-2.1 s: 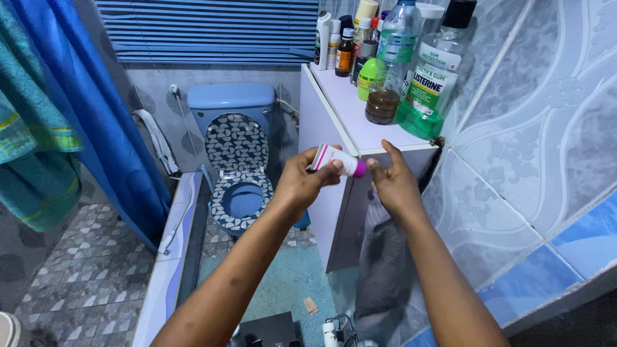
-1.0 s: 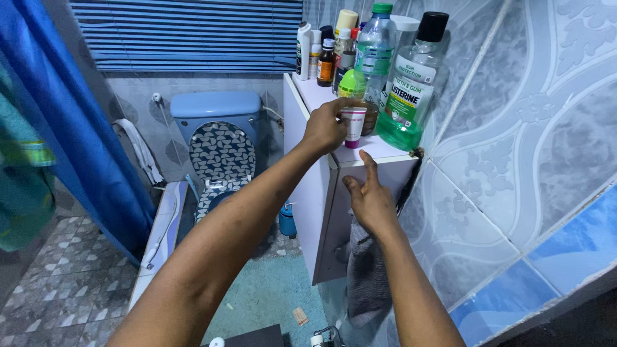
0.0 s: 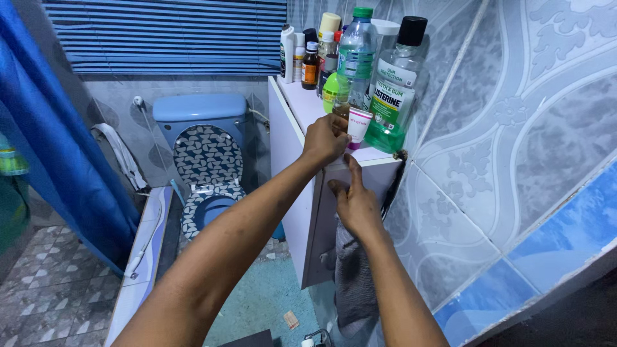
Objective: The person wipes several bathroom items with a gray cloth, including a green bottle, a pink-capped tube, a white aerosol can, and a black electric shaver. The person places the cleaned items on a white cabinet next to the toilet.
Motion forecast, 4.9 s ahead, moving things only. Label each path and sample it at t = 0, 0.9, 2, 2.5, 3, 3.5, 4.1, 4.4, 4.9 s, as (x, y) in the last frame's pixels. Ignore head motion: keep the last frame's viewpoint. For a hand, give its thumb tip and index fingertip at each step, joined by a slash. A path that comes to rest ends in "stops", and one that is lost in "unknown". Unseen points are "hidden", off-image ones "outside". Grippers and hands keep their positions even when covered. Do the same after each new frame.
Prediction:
white tube with pink cap: (358, 127) (363, 128) (363, 141) (363, 141) (363, 141) (363, 141) hidden hidden hidden
gray cloth: (353, 275) (350, 277) (353, 281) (356, 282) (355, 286) (345, 278) outside outside outside
left hand: (349, 138)/(343, 127) (358, 138)/(353, 128) (427, 81)/(392, 33) (416, 83)/(386, 50) (403, 104)/(386, 67) (324, 198)/(324, 154) (201, 295)/(195, 273) outside/(149, 340) outside
right hand: (335, 185)/(350, 154) (329, 184)/(348, 156) (332, 185)/(352, 155) (332, 185)/(351, 156) (332, 180)/(353, 152) (334, 187)/(355, 159) (268, 317)/(275, 304) outside outside

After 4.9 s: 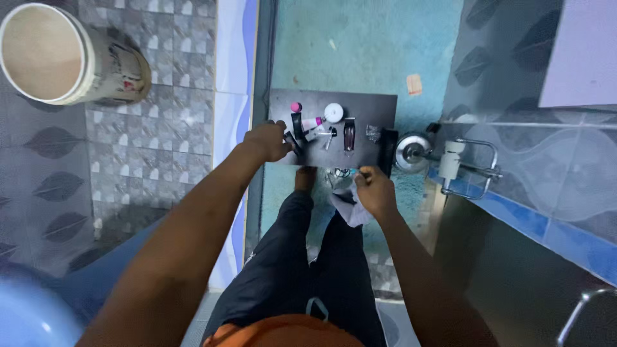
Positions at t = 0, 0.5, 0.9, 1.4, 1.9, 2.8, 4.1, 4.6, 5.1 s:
white tube with pink cap: (311, 123) (311, 123) (311, 123) (304, 124) (304, 124) (311, 105) hidden hidden hidden
gray cloth: (353, 205) (338, 184) (333, 181) (330, 180) (331, 188) (322, 165) outside outside hidden
left hand: (291, 148)/(281, 131) (305, 154)/(300, 135) (302, 149)/(303, 135) (305, 148)/(303, 136) (309, 149)/(308, 133) (305, 108)/(307, 102) unknown
right hand: (357, 177)/(363, 171) (335, 164)/(342, 160) (329, 157)/(335, 155) (324, 156)/(330, 153) (323, 164)/(329, 162) (328, 131)/(337, 106) unknown

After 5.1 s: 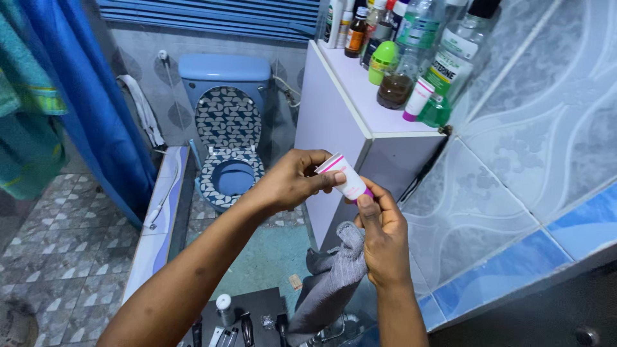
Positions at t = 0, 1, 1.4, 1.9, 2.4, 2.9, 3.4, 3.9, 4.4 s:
white tube with pink cap: (346, 178) (357, 168) (359, 161) (359, 134) (371, 103) (390, 103) (403, 103) (403, 105) (407, 104)
gray cloth: (329, 284) (349, 264) (356, 260) (361, 241) (390, 231) (389, 238) (396, 233) stops
left hand: (343, 178)/(343, 177) (351, 175)/(354, 130) (353, 175)/(366, 123) (363, 141)/(354, 109) (380, 102)/(364, 79) (406, 109)/(385, 72) (414, 124)/(392, 87) (406, 119)/(395, 100) (408, 119)/(398, 105)
right hand: (363, 198)/(357, 183) (363, 194)/(380, 176) (364, 187)/(381, 172) (367, 164)/(383, 139) (389, 142)/(396, 119) (392, 152)/(398, 130) (394, 153)/(400, 134) (400, 156)/(401, 138) (400, 158)/(403, 135)

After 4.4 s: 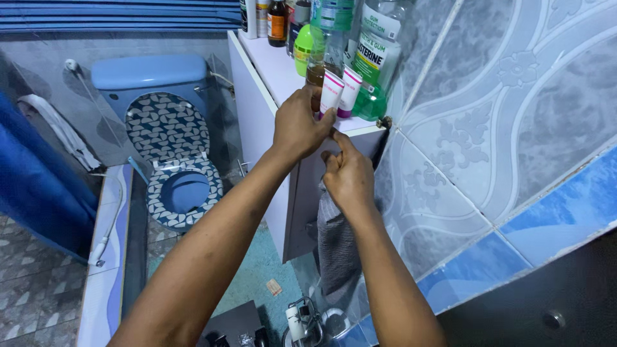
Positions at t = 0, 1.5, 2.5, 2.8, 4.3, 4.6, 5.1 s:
gray cloth: (336, 241) (333, 237) (335, 243) (337, 244) (317, 256) (297, 280) (209, 338)
left hand: (333, 112)/(321, 96) (335, 117)/(322, 106) (334, 118)/(330, 106) (335, 120)/(329, 109) (272, 215)/(274, 196) (202, 282)/(202, 258) (200, 330)/(209, 299)
right hand: (330, 157)/(330, 130) (327, 158)/(329, 130) (327, 161)/(331, 131) (327, 163)/(332, 132) (320, 172)/(342, 129) (288, 221)/(320, 191) (221, 264)/(230, 256)

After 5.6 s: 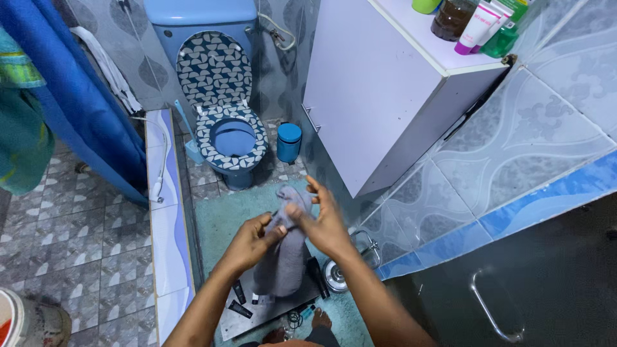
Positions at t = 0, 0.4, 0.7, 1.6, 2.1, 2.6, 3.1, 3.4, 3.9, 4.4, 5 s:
gray cloth: (284, 246) (279, 272) (290, 284) (294, 311) (296, 326) outside (298, 325) (293, 321) (308, 314) (309, 270) (358, 205)
white aerosol can: (256, 270) (256, 270) (256, 270) (256, 270) (256, 270) (256, 270) (256, 270) (250, 277) (257, 261) (278, 237) (337, 229)
left hand: (284, 231)/(285, 231) (269, 231)/(275, 235) (258, 242)/(261, 237) (232, 292)/(230, 293) (231, 311)/(223, 315) (234, 327)/(224, 316) (247, 305)/(246, 276) (245, 298)/(253, 283) (253, 272)/(251, 254) (272, 232)/(260, 202) (345, 217)/(327, 175)
right hand: (288, 212)/(309, 179) (265, 256)/(290, 208) (278, 262)/(289, 225) (296, 297)/(303, 276) (294, 324)/(305, 305) outside/(309, 333) (298, 330)/(308, 312) (289, 330)/(298, 311) (308, 311)/(322, 290) (320, 243)/(332, 232) (362, 251)/(377, 191)

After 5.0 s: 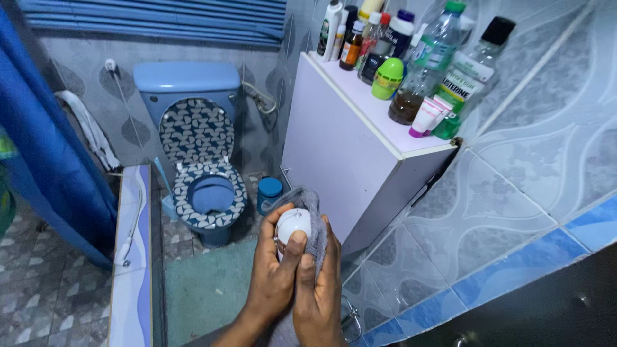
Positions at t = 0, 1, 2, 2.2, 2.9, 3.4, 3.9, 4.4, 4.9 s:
gray cloth: (308, 227) (314, 316) (335, 295) (348, 279) (348, 279) (353, 278) (349, 280) (316, 316) (274, 279)
white aerosol can: (292, 241) (302, 259) (304, 300) (313, 302) (264, 226) (294, 225) (283, 227) (257, 237) (224, 232)
left hand: (299, 234)/(290, 208) (317, 186)/(310, 161) (319, 220)/(305, 185) (326, 223)/(305, 183) (219, 137)/(191, 104) (248, 140)/(240, 116) (240, 147)/(234, 141) (218, 173)/(204, 157) (216, 193)/(226, 189)
right hand: (308, 255)/(324, 218) (286, 252)/(311, 213) (320, 268)/(317, 249) (329, 268)/(329, 254) (323, 299)/(348, 265) (321, 291)/(364, 252) (316, 286)/(358, 255) (292, 289)/(333, 256) (255, 294)/(276, 252)

